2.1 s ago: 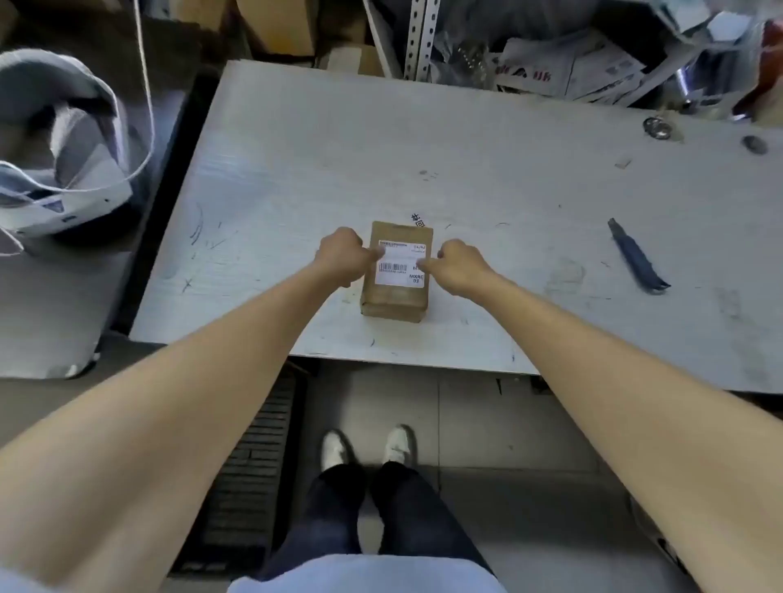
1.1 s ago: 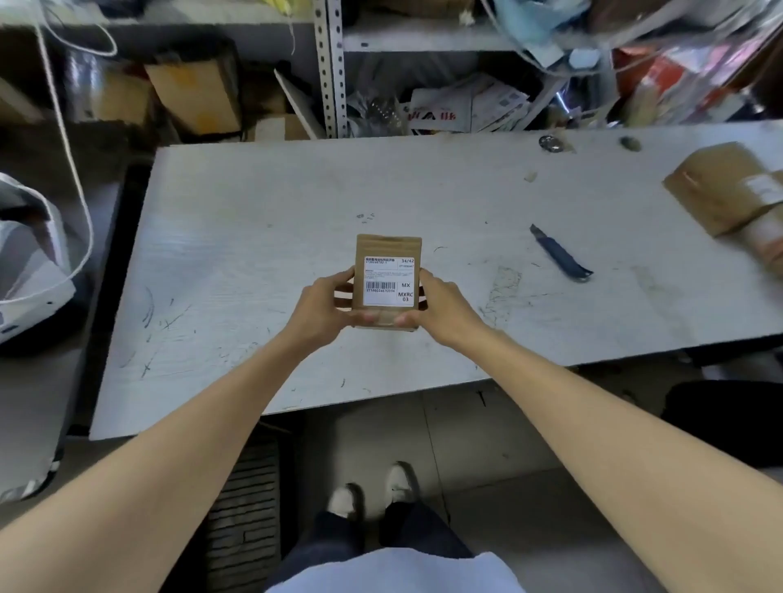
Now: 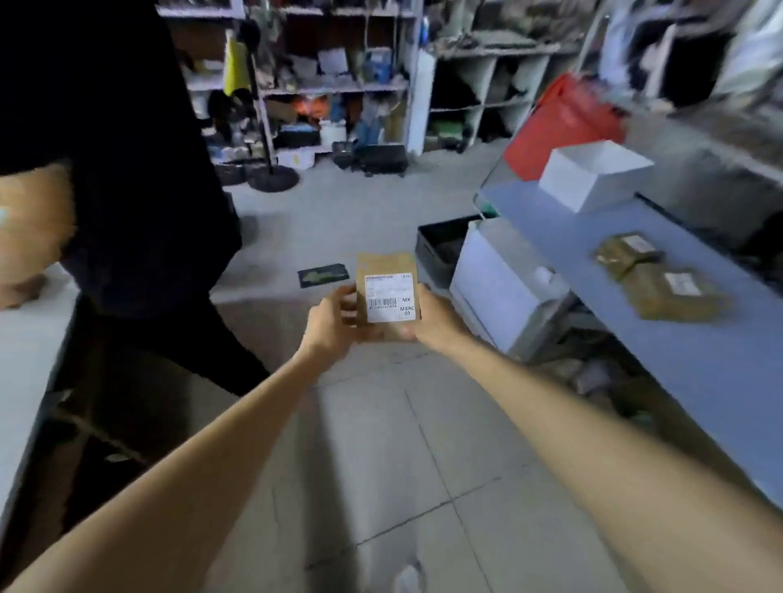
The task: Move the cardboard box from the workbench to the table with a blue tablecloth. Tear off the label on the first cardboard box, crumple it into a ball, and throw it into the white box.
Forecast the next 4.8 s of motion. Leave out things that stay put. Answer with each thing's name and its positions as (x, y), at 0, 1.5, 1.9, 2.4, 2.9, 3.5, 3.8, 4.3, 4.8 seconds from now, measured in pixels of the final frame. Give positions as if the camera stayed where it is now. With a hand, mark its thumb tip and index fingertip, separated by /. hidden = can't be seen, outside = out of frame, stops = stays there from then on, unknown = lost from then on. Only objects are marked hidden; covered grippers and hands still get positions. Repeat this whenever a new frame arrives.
small brown cardboard box: (387, 296) (734, 234) (744, 241) (774, 267) outside (782, 350) (779, 346) stops
white shipping label: (390, 297) (737, 235) (747, 241) (778, 266) outside outside (780, 347) stops
left hand: (384, 334)/(367, 294) (714, 242)/(718, 232) (718, 244)/(727, 235) (750, 268)/(757, 259) (776, 328)/(782, 316) (755, 351)/(769, 339) (763, 348)/(763, 336) (753, 347)/outside (760, 341)/(773, 333)
right hand: (397, 327)/(405, 299) (730, 247)/(751, 244) (735, 248)/(760, 250) (766, 275)/outside outside (770, 358)/outside (767, 358)/outside stops

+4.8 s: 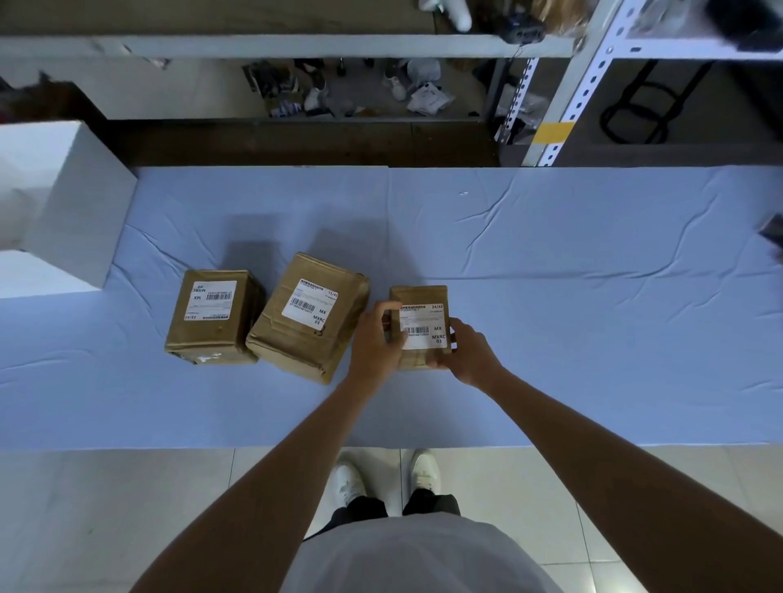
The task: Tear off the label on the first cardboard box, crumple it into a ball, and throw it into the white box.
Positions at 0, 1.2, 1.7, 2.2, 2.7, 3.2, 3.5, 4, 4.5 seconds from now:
left hand: (405, 335)/(401, 309) (402, 344)/(401, 307) (396, 343)/(402, 311) (402, 348)/(400, 310) (398, 347)/(407, 327) (400, 321)/(393, 312) (399, 315)/(395, 315) (395, 309)/(391, 311) (393, 314)/(394, 302)
right hand: (432, 360)/(439, 324) (432, 361)/(437, 330) (433, 361)/(437, 330) (433, 362)/(437, 332) stops

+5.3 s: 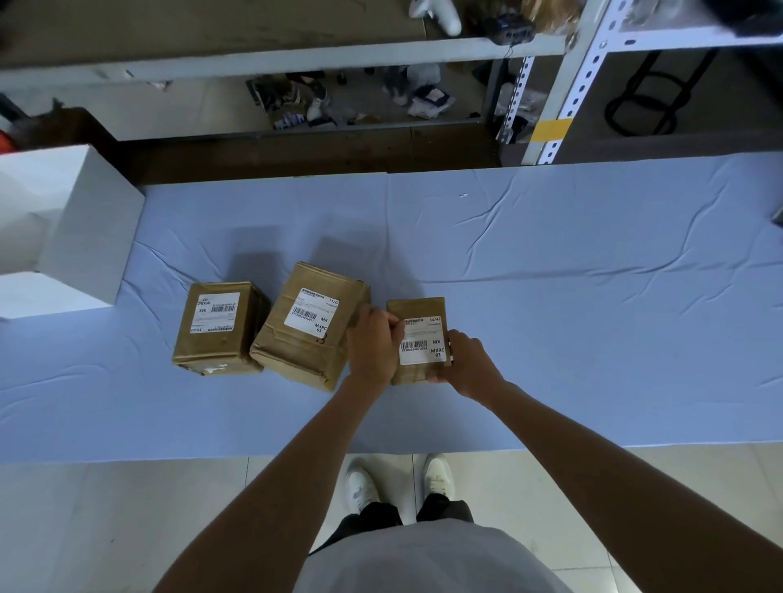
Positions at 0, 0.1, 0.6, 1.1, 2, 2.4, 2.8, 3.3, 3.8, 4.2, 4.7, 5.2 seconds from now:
left hand: (403, 318)/(395, 323) (404, 320)/(396, 325) (381, 339)/(371, 316) (393, 322)/(387, 313) (398, 323)/(395, 327) (400, 322)/(396, 326) (401, 322)/(398, 326) (402, 323)/(399, 327) (405, 328)/(395, 326) (403, 331)/(397, 332) (405, 332)/(402, 334) (408, 335)/(403, 336)
right hand: (431, 375)/(436, 346) (432, 375)/(436, 347) (433, 372)/(435, 341) (431, 374)/(432, 342) (433, 371)/(430, 345) (436, 368)/(433, 344) (431, 373)/(433, 346) (428, 375)/(431, 341) (424, 394)/(429, 344) stops

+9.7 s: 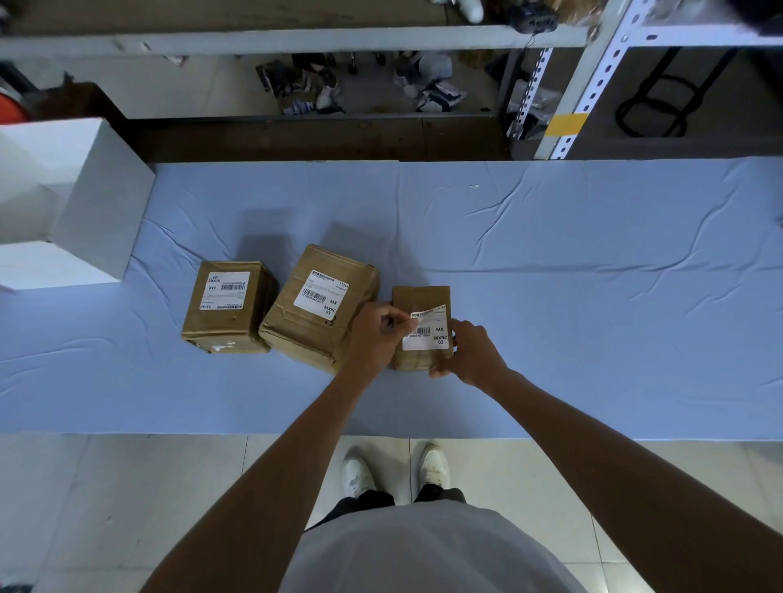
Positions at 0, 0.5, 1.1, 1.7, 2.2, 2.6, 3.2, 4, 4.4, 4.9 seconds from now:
left hand: (416, 322)/(408, 327) (417, 324)/(410, 327) (416, 322)/(409, 326) (417, 324)/(409, 329) (418, 324)/(410, 328) (417, 324)/(410, 330) (420, 321)/(412, 330) (404, 314)/(397, 317) (409, 314)/(402, 318) (411, 315)/(404, 323)

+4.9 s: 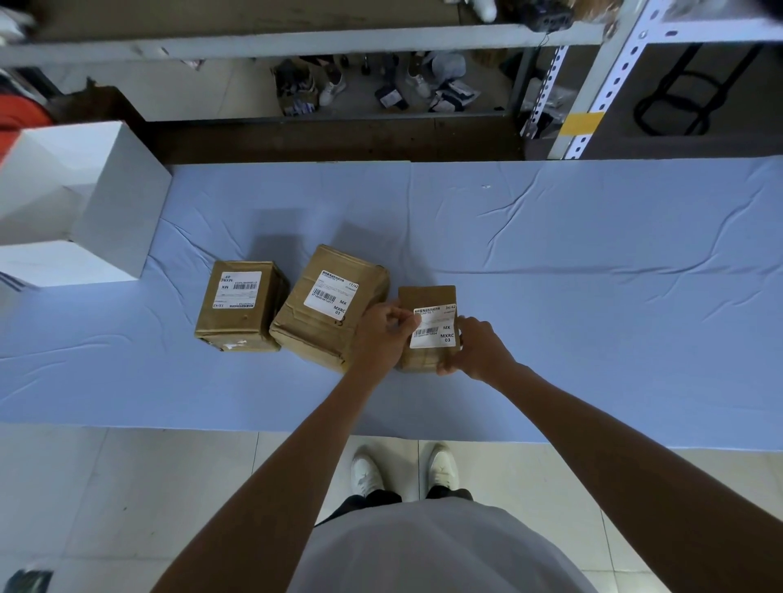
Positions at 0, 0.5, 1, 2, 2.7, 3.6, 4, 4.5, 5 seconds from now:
white shipping label: (434, 326) (435, 326) (435, 326) (426, 312) (419, 297) (404, 289) (392, 289) (389, 267) (376, 268)
left hand: (420, 315)/(413, 323) (422, 315)/(417, 325) (419, 312)/(415, 322) (406, 301)/(405, 306) (400, 289)/(397, 295) (398, 286)/(395, 290) (391, 283)/(376, 274) (387, 269)/(388, 266) (372, 259)/(373, 261)
right hand: (441, 375)/(444, 339) (440, 376)/(447, 338) (440, 375)/(448, 336) (439, 369)/(449, 338) (442, 312)/(450, 299) (415, 293)/(418, 292) (390, 298)/(386, 288) (401, 265)/(386, 268) (383, 255)/(379, 250)

